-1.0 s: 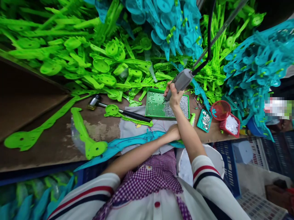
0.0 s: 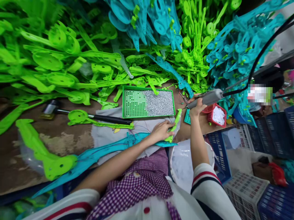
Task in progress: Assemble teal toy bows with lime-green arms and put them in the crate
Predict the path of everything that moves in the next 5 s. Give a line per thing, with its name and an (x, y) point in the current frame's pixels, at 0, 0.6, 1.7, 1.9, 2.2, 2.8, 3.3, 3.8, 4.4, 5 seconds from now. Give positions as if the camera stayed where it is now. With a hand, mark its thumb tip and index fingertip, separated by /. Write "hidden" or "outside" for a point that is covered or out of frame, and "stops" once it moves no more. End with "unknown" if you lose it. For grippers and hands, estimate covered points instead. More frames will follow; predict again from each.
grey electric screwdriver: (207, 98) (206, 96) (165, 79) (158, 76) (157, 77) (211, 105) (208, 118) (202, 120) (152, 77) (153, 77)
right hand: (201, 98)/(195, 97) (199, 95)/(193, 96) (145, 82)/(142, 84) (141, 80)/(136, 81) (139, 81)/(135, 82) (198, 105)/(184, 98) (200, 121)/(191, 116) (192, 123)/(188, 119) (135, 82)/(133, 83) (135, 80)/(133, 80)

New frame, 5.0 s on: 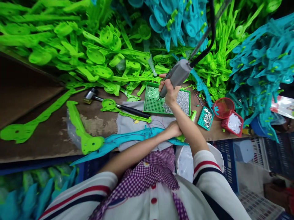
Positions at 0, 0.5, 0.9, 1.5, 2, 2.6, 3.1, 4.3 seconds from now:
grey electric screwdriver: (176, 76) (230, 136) (219, 133) (212, 131) (206, 91) (187, 76) stops
teal bow half with lime-green arms: (146, 133) (147, 129) (147, 130) (147, 131) (152, 133) (151, 133) (150, 134) (152, 132)
flat lime-green arm half: (119, 111) (119, 111) (119, 111) (119, 111) (119, 111) (120, 118) (120, 127) (102, 110)
left hand: (186, 129)/(188, 123) (188, 128)/(187, 123) (188, 128)/(187, 124) (188, 128)/(187, 125) (155, 126)/(154, 124) (156, 124)/(157, 115) (149, 130)/(151, 117) (146, 133)/(159, 132)
right hand: (165, 77)/(160, 77) (223, 139)/(210, 128) (211, 136)/(201, 128) (203, 135)/(193, 124) (193, 102)/(194, 98) (156, 142)/(156, 138) (156, 132)/(156, 129) (148, 147)/(148, 143)

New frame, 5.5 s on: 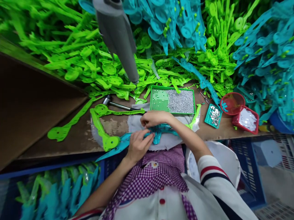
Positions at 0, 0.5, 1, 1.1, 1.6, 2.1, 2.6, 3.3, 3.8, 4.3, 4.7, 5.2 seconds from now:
left hand: (152, 137)/(154, 135) (154, 131)/(153, 131) (154, 129)/(150, 129) (154, 129)/(150, 129) (152, 135)/(153, 134) (154, 136)/(160, 133) (155, 138)/(160, 136) (156, 138)/(160, 136) (157, 137)/(161, 135) (160, 134)/(162, 131) (162, 130)/(162, 130) (160, 138)/(164, 129)
right hand: (147, 127)/(146, 128) (155, 130)/(148, 129) (153, 149)/(157, 140) (150, 143)/(153, 135) (162, 127)/(159, 126) (161, 121)/(157, 121) (160, 126)/(158, 127) (159, 126)/(161, 128) (161, 126)/(160, 127) (160, 127)/(160, 127) (167, 111)/(163, 107) (167, 128)/(165, 124)

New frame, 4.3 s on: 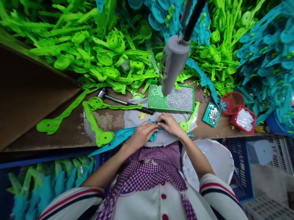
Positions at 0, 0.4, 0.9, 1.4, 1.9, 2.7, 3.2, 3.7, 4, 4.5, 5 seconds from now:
left hand: (157, 130)/(159, 128) (159, 127)/(160, 127) (157, 135)/(161, 126) (159, 135)/(161, 126) (159, 134)/(163, 127) (159, 135)/(163, 127) stops
right hand: (157, 123)/(157, 124) (165, 108)/(161, 103) (165, 125)/(163, 121) (164, 126)/(162, 123) (165, 124)/(163, 122) (170, 133)/(168, 129) (167, 131)/(166, 128) (165, 129)/(165, 126) (163, 128)/(164, 126) stops

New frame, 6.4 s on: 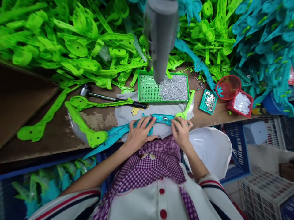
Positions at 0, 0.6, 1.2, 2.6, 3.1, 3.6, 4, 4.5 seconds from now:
teal bow half with lime-green arms: (153, 120) (154, 119) (148, 118) (144, 119) (145, 120) (148, 121) (148, 121) (144, 125)
teal bow cover shell: hidden hidden hidden hidden (217, 70) (196, 66) (175, 109) (149, 122)
left hand: (156, 134)/(156, 119) (155, 133)/(155, 119) (151, 126)/(154, 117) (155, 127)/(158, 116) (161, 124)/(155, 117) (164, 130)/(156, 116) (164, 131)/(155, 117) (164, 132)/(158, 130)
right hand: (173, 125)/(170, 121) (170, 126)/(169, 118) (200, 87)/(196, 82) outside (209, 117)/(211, 105) (203, 136)/(204, 127) (202, 142)/(206, 134) (184, 132)/(181, 124)

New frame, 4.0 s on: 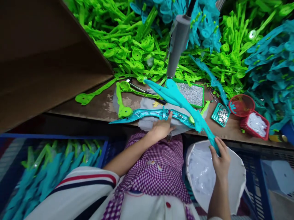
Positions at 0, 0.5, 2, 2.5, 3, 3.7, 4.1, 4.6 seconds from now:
teal bow half with lime-green arms: (163, 114) (158, 117) (160, 118) (158, 118) (159, 119) (159, 119) (159, 120) (159, 121)
teal bow cover shell: (188, 110) (165, 114) (163, 113) (162, 114) (160, 113) (159, 114) (155, 117) (159, 117)
left hand: (175, 126)/(170, 113) (174, 127)/(169, 127) (173, 126)/(170, 114) (173, 126)/(170, 115) (170, 127)/(170, 123) (171, 128)/(168, 125) (171, 131)/(169, 129) (169, 132)/(168, 127)
right hand: (211, 147)/(215, 138) (194, 130)/(192, 121) (194, 127)/(189, 116) (178, 123)/(176, 109) (137, 116)/(130, 107) (136, 117)/(130, 109) (135, 122)/(128, 114) (137, 122)/(130, 115)

